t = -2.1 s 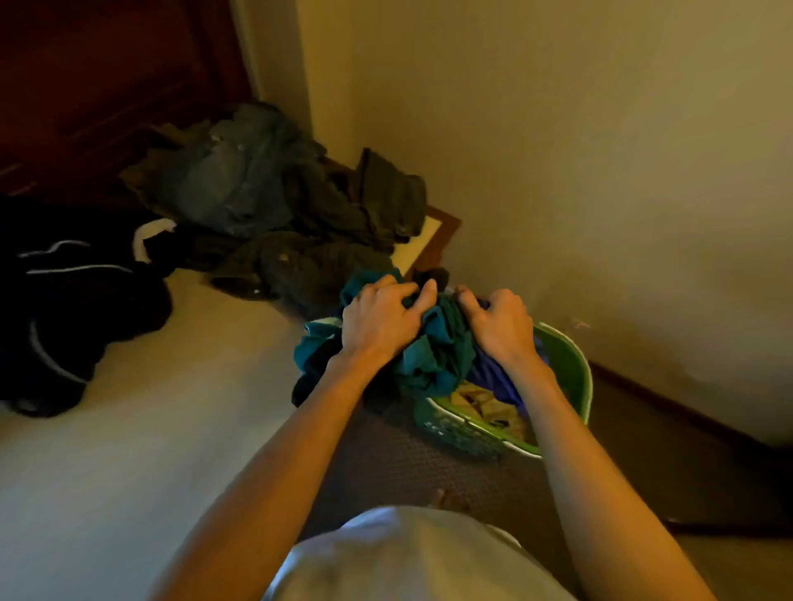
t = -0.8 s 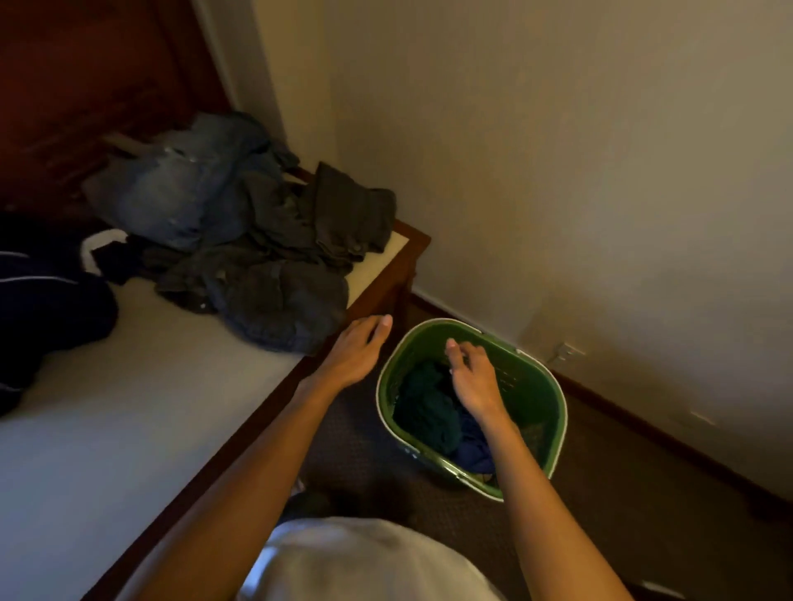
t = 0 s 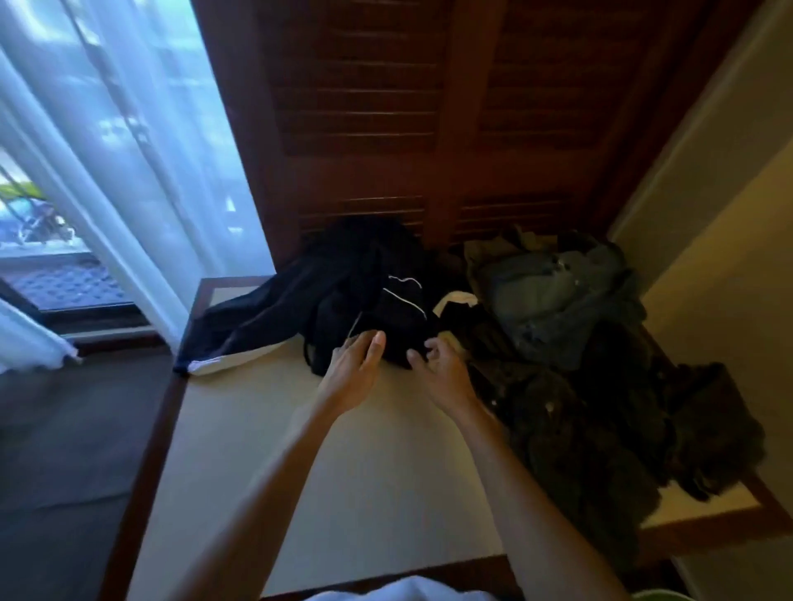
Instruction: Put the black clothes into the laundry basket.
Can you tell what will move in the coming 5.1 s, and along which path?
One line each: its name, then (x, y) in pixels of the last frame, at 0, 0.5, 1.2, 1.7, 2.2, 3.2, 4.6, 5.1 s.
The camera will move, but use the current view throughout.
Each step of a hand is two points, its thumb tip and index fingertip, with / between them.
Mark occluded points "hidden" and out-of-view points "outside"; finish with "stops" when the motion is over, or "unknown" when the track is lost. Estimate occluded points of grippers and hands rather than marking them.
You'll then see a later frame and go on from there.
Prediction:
black garment with white piping: (297, 304) (296, 294) (318, 397) (338, 393) (372, 400) (283, 408) (261, 385) (245, 393)
black jacket with striped cuffs: (403, 291) (400, 299) (413, 382) (440, 328) (477, 318) (444, 361) (447, 370) (492, 322)
left hand: (380, 335)/(386, 337) (345, 286)/(336, 295) (354, 355)/(320, 324) (299, 270)/(275, 267) (388, 406)/(366, 379) (312, 397)/(286, 377) (294, 367)/(281, 363) (262, 358)/(254, 354)
right hand: (408, 354)/(421, 350) (369, 326)/(369, 307) (384, 357)/(409, 305) (437, 218)/(436, 205) (442, 336)/(453, 312) (372, 386)/(382, 367) (455, 348)/(455, 331) (530, 294)/(541, 259)

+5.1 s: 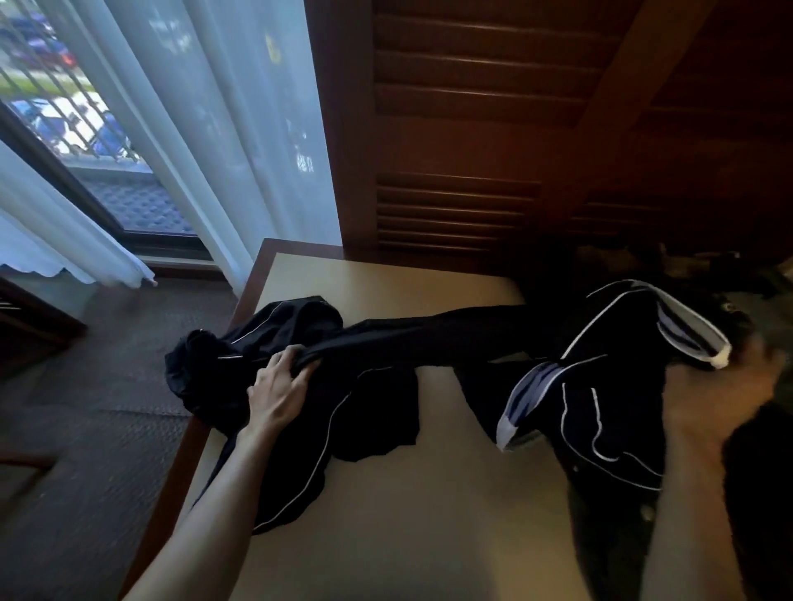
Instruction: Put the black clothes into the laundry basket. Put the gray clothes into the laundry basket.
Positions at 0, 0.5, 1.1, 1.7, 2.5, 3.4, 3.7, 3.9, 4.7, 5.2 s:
black garment with white piping: (291, 397) (308, 391) (327, 409) (334, 458) outside outside outside outside outside outside
black jacket with striped cuffs: (607, 384) (544, 415) (502, 400) (555, 530) hidden outside outside outside hidden hidden
left hand: (314, 359)/(306, 350) (274, 355)/(266, 356) (402, 396)/(376, 377) (359, 418)/(336, 455) outside unknown
right hand: (680, 366)/(712, 322) (549, 426)/(549, 371) (426, 421)/(459, 406) (590, 475)/(600, 492) unknown

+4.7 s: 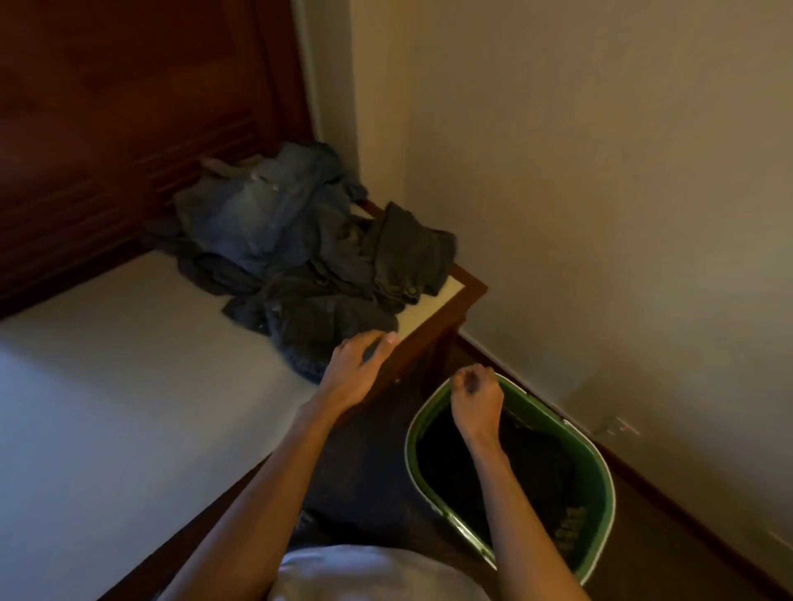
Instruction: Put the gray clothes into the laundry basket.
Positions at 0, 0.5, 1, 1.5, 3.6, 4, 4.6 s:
light gray trousers: (217, 174) (217, 174) (217, 174) (217, 174) hidden (72, 410) (55, 408)
dark gray garment: hidden (177, 246) (177, 246) (177, 246) hidden (152, 324) (187, 310)
charcoal jeans: (341, 285) (341, 285) (341, 285) (341, 285) hidden (275, 311) (276, 312)
left hand: (393, 335)/(395, 343) (239, 277)/(250, 280) (202, 216)/(197, 227) (217, 192)/(191, 206) unknown
right hand: (457, 379)/(452, 380) (323, 274)/(320, 273) (235, 204)/(285, 181) (254, 213)/(262, 202) unknown

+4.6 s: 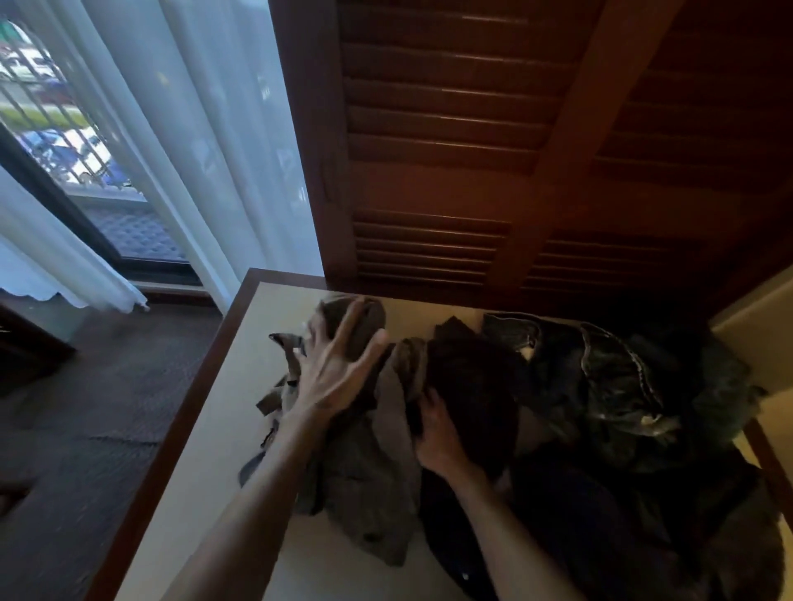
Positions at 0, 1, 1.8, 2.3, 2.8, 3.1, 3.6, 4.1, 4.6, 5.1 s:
light gray trousers: (347, 434) (260, 428) (267, 433) (268, 446) (250, 472) (257, 487) (287, 492) (347, 491) (475, 580) outside
dark gray garment: (471, 390) (455, 376) (442, 368) (452, 403) (580, 385) (528, 437) (510, 429) (509, 526) hidden hidden
left hand: (391, 336)/(371, 301) (324, 353)/(308, 317) (329, 359)/(313, 370) (324, 366)/(308, 359) (320, 413)/(294, 384) (333, 450)/(301, 398) (360, 434)/(332, 424) (416, 439)/(387, 422) outside/(583, 584) unknown
right hand: (395, 428)/(400, 392) (384, 379)/(399, 333) (351, 355)/(369, 375) (505, 361)/(511, 360) (540, 372)/(548, 335) (443, 463)/(462, 398) (452, 409)/(468, 415) (474, 420)/(500, 454) unknown

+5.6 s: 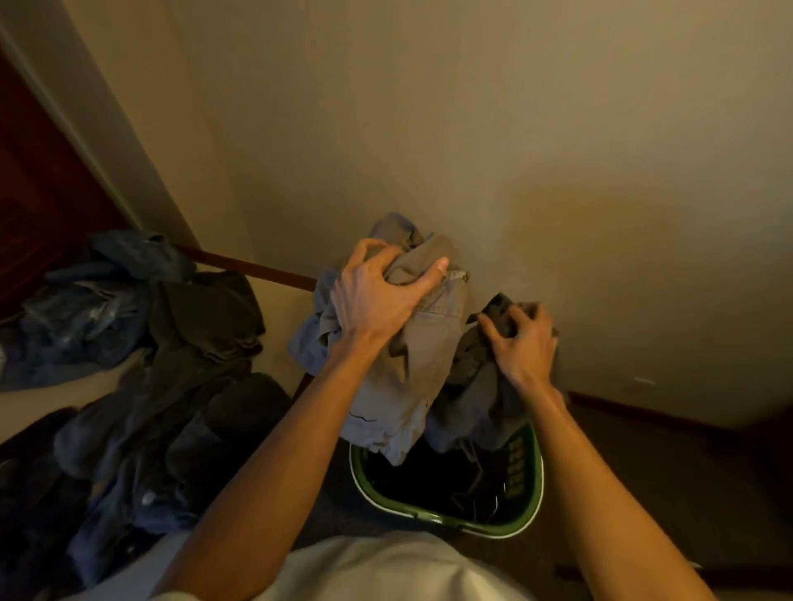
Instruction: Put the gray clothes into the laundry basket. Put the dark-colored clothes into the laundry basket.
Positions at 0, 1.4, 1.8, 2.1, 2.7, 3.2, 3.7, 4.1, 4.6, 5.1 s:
light gray trousers: (394, 341) (411, 479) stops
dark gray garment: (486, 378) (467, 399) stops
dark track pants with white stripes: (31, 496) (31, 496) (31, 496) (31, 496) outside outside outside outside outside outside
charcoal jeans: (180, 403) (180, 403) (183, 432) (156, 373) (163, 357) (180, 395) (64, 396) (71, 436) (76, 445) (70, 452)
left hand: (441, 260)/(411, 267) (203, 436)/(146, 405) (130, 515)/(65, 460) (38, 509)/outside (26, 472)/(23, 481) (20, 529)/outside outside outside outside outside
right hand: (483, 317)/(496, 328) (216, 402)/(230, 376) (111, 426)/(129, 386) unknown

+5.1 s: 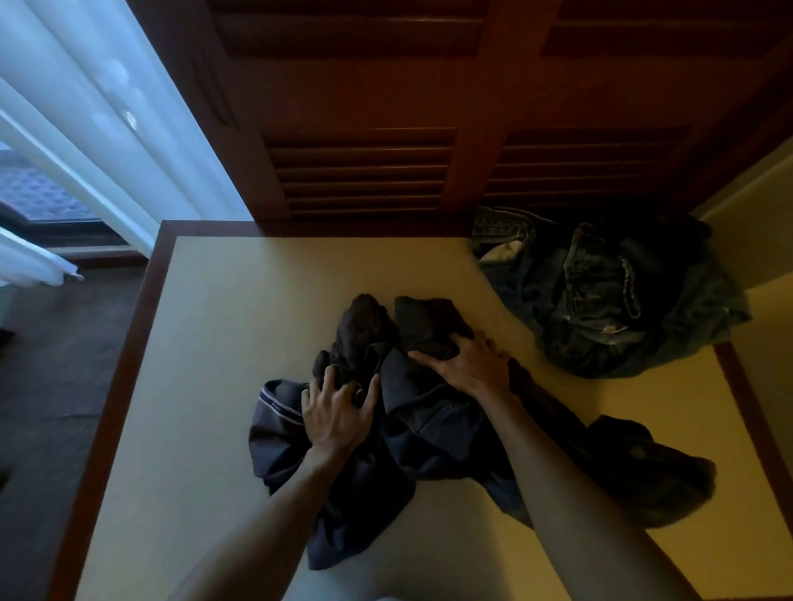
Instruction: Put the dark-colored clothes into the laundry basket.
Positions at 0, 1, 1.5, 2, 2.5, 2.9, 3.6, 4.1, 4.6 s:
dark track pants with white stripes: (335, 434) (505, 545) outside outside outside outside outside outside outside
charcoal jeans: (483, 403) (679, 547) outside outside stops
left hand: (376, 381)/(358, 402) (634, 532)/outside outside outside outside outside outside outside outside
right hand: (412, 349)/(442, 335) outside unknown

